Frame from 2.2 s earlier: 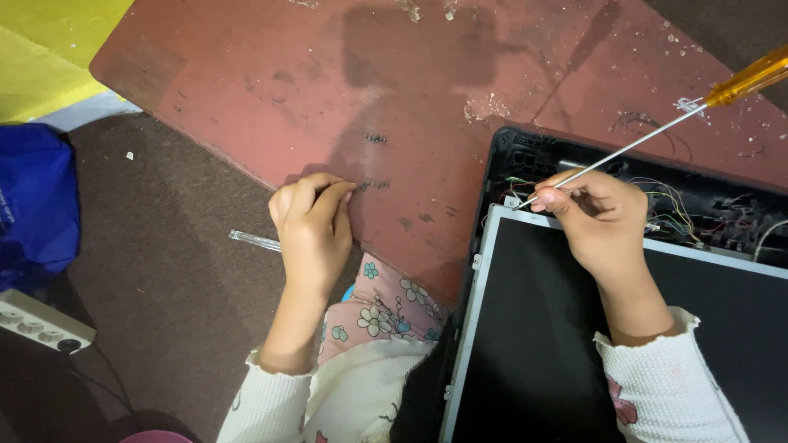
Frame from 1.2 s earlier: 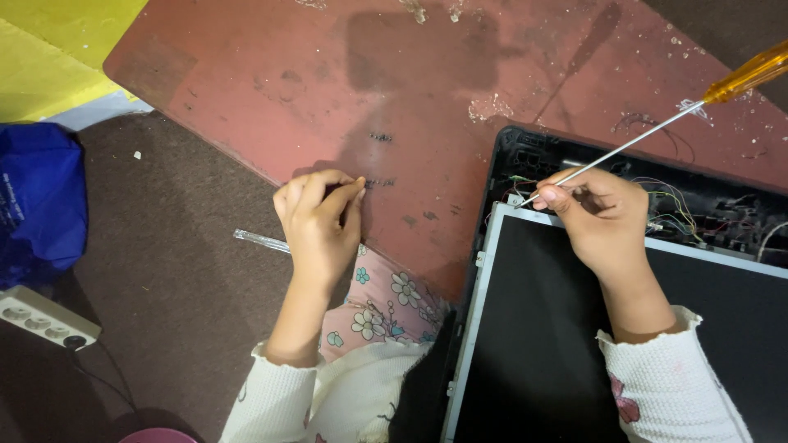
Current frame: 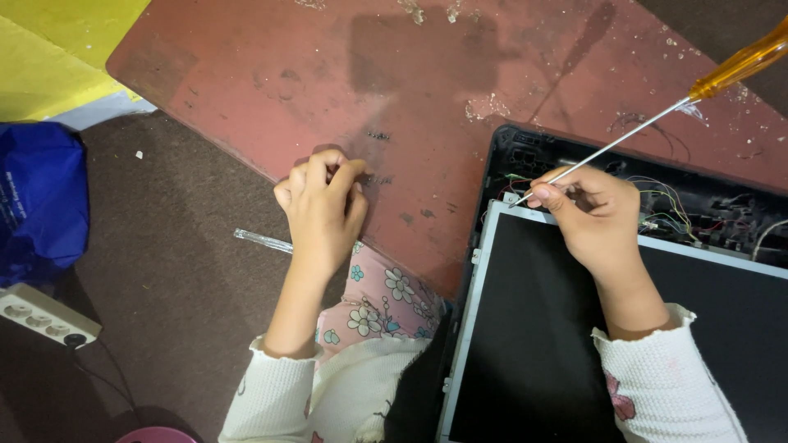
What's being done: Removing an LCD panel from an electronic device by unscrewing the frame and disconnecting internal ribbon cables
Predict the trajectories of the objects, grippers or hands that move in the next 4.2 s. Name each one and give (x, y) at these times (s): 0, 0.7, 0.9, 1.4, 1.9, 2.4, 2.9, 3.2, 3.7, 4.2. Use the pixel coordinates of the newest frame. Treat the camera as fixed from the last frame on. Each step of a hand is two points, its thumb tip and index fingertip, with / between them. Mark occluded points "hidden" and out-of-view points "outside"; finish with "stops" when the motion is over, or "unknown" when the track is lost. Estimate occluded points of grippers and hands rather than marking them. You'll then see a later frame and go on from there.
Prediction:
long screwdriver with translucent amber handle: (675, 107) (674, 110) (674, 109) (673, 108) (670, 109) (682, 110) (763, 142) outside outside outside
silver-framed LCD panel: (613, 337) (613, 337) (613, 337) (613, 337) (613, 337) (613, 337) (613, 337) (613, 337) (582, 315) (592, 302)
black computer chassis: (625, 300) (625, 300) (625, 300) (625, 300) (625, 300) (625, 300) (625, 300) (591, 309) (559, 279) (568, 268)
left hand: (355, 188)/(366, 169) (358, 189)/(370, 174) (357, 187)/(366, 174) (357, 188)/(375, 173) (356, 188)/(375, 174) (358, 190)/(370, 157) (392, 186)/(378, 155) (515, 182)/(526, 160) (550, 135)/(524, 134) (525, 145)/(516, 138)
right hand: (537, 191)/(538, 184) (535, 186)/(533, 187) (536, 186)/(533, 188) (533, 186)/(531, 186) (532, 186)/(530, 188) (538, 184)/(537, 187) (565, 152)/(567, 147) (632, 204)/(623, 205) (701, 413)/(691, 406) (717, 369)/(711, 369)

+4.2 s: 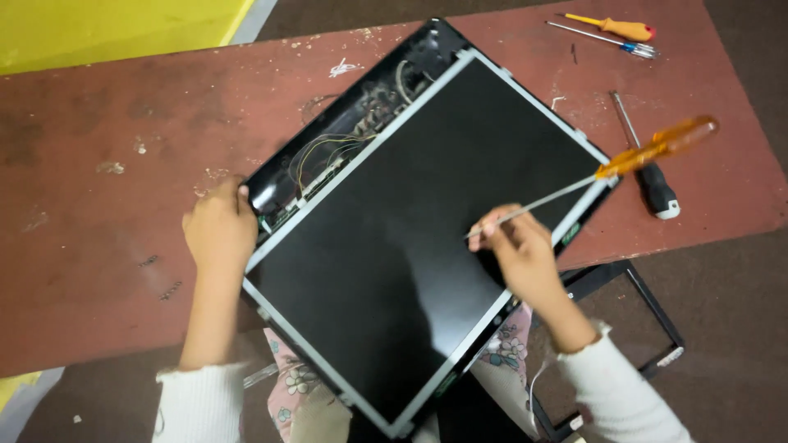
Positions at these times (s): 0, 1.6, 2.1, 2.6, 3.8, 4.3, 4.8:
long screwdriver with translucent amber handle: (601, 175) (395, 26) (311, 55) (329, 35) (659, 168) (671, 176) (671, 176)
silver-framed LCD panel: (425, 236) hidden hidden (448, 204) (448, 204) (459, 195) (468, 191)
black computer chassis: (412, 221) hidden hidden (461, 239) stops
right hand: (484, 222)/(481, 225) (399, 113)/(392, 117) (338, 144)/(341, 148) (389, 144)/(384, 142) (670, 252)/(681, 236) (616, 310)/(597, 253) (629, 287)/(618, 246)

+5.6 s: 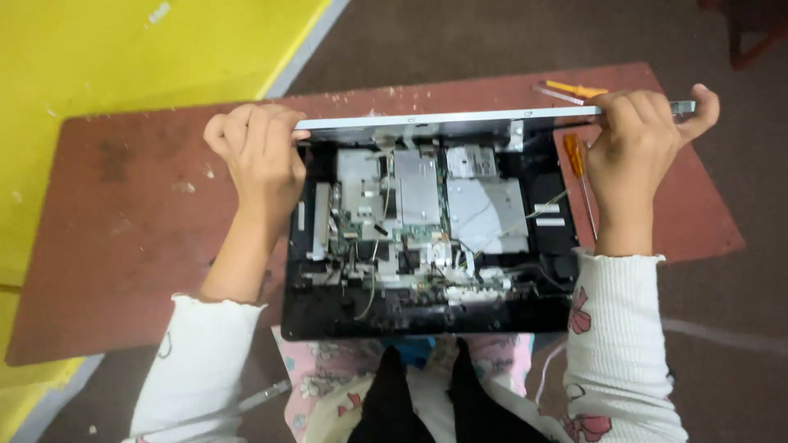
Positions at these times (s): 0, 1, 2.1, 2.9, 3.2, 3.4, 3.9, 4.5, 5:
silver-framed LCD panel: (456, 130) (471, 195) (426, 197) (399, 200) (399, 199) (400, 198) (400, 199) (426, 194) (436, 195)
left hand: (295, 124)/(302, 118) (343, 134)/(335, 121) (335, 158)/(302, 164) (324, 156)/(303, 158) (327, 148)/(307, 149) (328, 149)/(308, 149) (330, 148)/(310, 147) (319, 160)/(290, 157) (328, 170)/(293, 183)
right hand: (610, 110)/(595, 105) (676, 159)/(670, 137) (733, 156)/(718, 159) (728, 160)/(716, 177) (720, 160)/(712, 177) (719, 161)/(711, 175) (721, 162)/(711, 181) (717, 167)/(700, 194) (732, 169)/(725, 183)

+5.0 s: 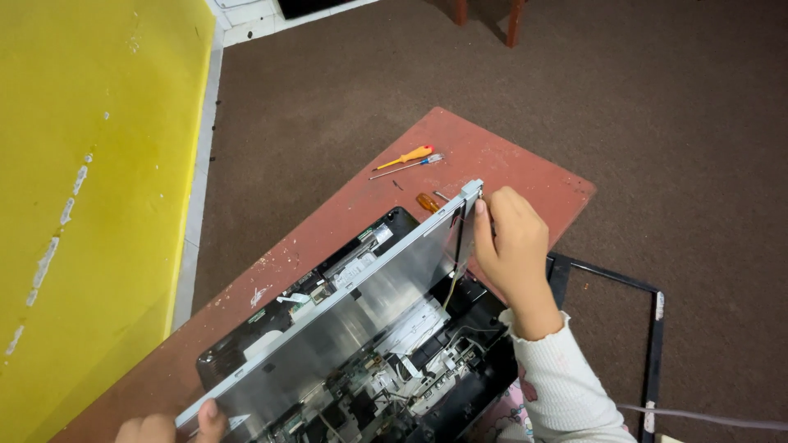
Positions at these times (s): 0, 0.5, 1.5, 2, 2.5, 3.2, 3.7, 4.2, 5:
silver-framed LCD panel: (351, 317) (348, 317) (299, 320) (272, 341) (273, 335) (288, 327) (289, 328) (282, 334) (280, 336)
left hand: (208, 402)/(182, 439) (209, 398)/(182, 439) (185, 351)/(149, 383) (183, 336)/(145, 376) (179, 332)/(147, 353) (190, 328)/(168, 339) (187, 330)/(165, 340) (184, 333)/(161, 341) (187, 332)/(155, 340)
right hand: (480, 205)/(485, 217) (480, 207)/(480, 214) (442, 282)/(440, 274) (339, 375)/(305, 367) (323, 375)/(283, 387) (304, 371)/(285, 388) (307, 370)/(290, 390) (304, 367)/(287, 384) (308, 367)/(294, 382)

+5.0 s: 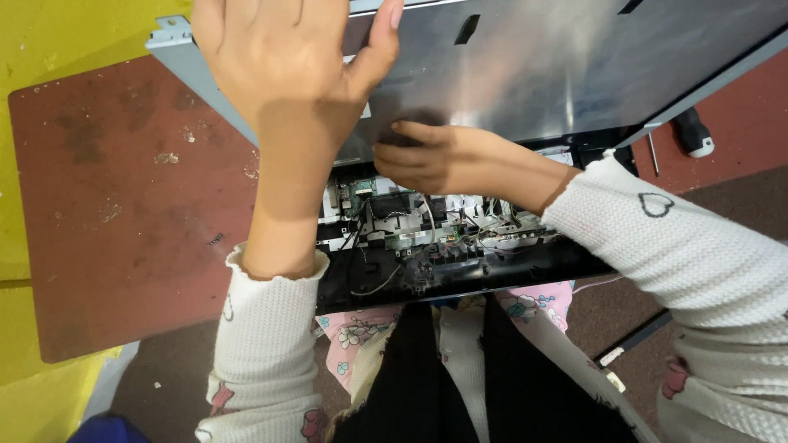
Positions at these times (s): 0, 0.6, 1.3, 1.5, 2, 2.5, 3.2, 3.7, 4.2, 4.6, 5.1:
silver-framed LCD panel: (505, 71) (506, 72) (511, 73) (509, 73) (508, 74) (508, 73) (507, 73) (509, 77) (517, 80) (522, 85) (523, 92)
left hand: outside outside outside outside outside outside outside (401, 1)/outside (407, 6)/outside (407, 2)/(348, 21) (406, 19)/(346, 24)
right hand: (416, 154)/(395, 161) (406, 161)/(384, 166) (413, 156)/(387, 160) (417, 151)/(393, 156) (414, 146)/(393, 155) (415, 149)/(391, 158) (417, 152)/(398, 165) (385, 149)/(352, 148) (396, 150)/(354, 151) (503, 145)/(466, 130) (486, 206)/(470, 166)

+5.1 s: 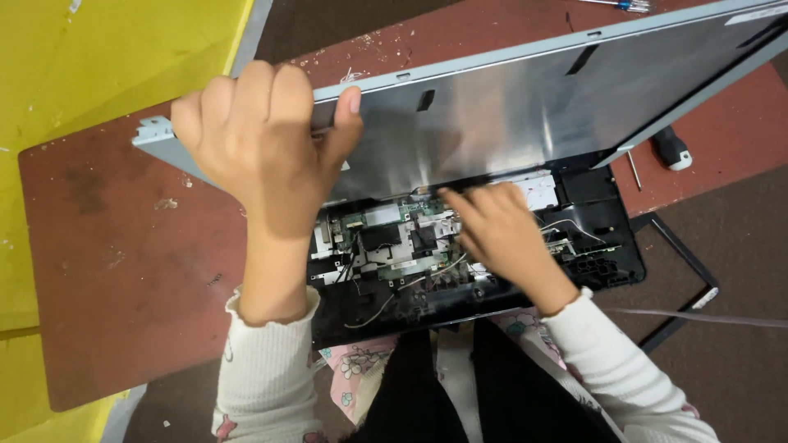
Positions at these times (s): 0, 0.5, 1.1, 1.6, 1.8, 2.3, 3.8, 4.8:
silver-framed LCD panel: (468, 129) (459, 127) (450, 131) (454, 133) (453, 134) (457, 133) (508, 277) (654, 230)
left hand: (353, 74)/(300, 80) (364, 72)/(309, 89) (361, 77)/(306, 92) (365, 78)/(307, 88) (361, 80)/(306, 89) (365, 83)/(308, 88) (315, 410)/(319, 382) (330, 321)/(341, 292)
right hand: (464, 223)/(444, 186) (428, 227)/(404, 192) (407, 237)/(387, 199) (417, 226)/(393, 193) (426, 224)/(402, 192) (454, 220)/(429, 193) (572, 345)/(552, 298) outside

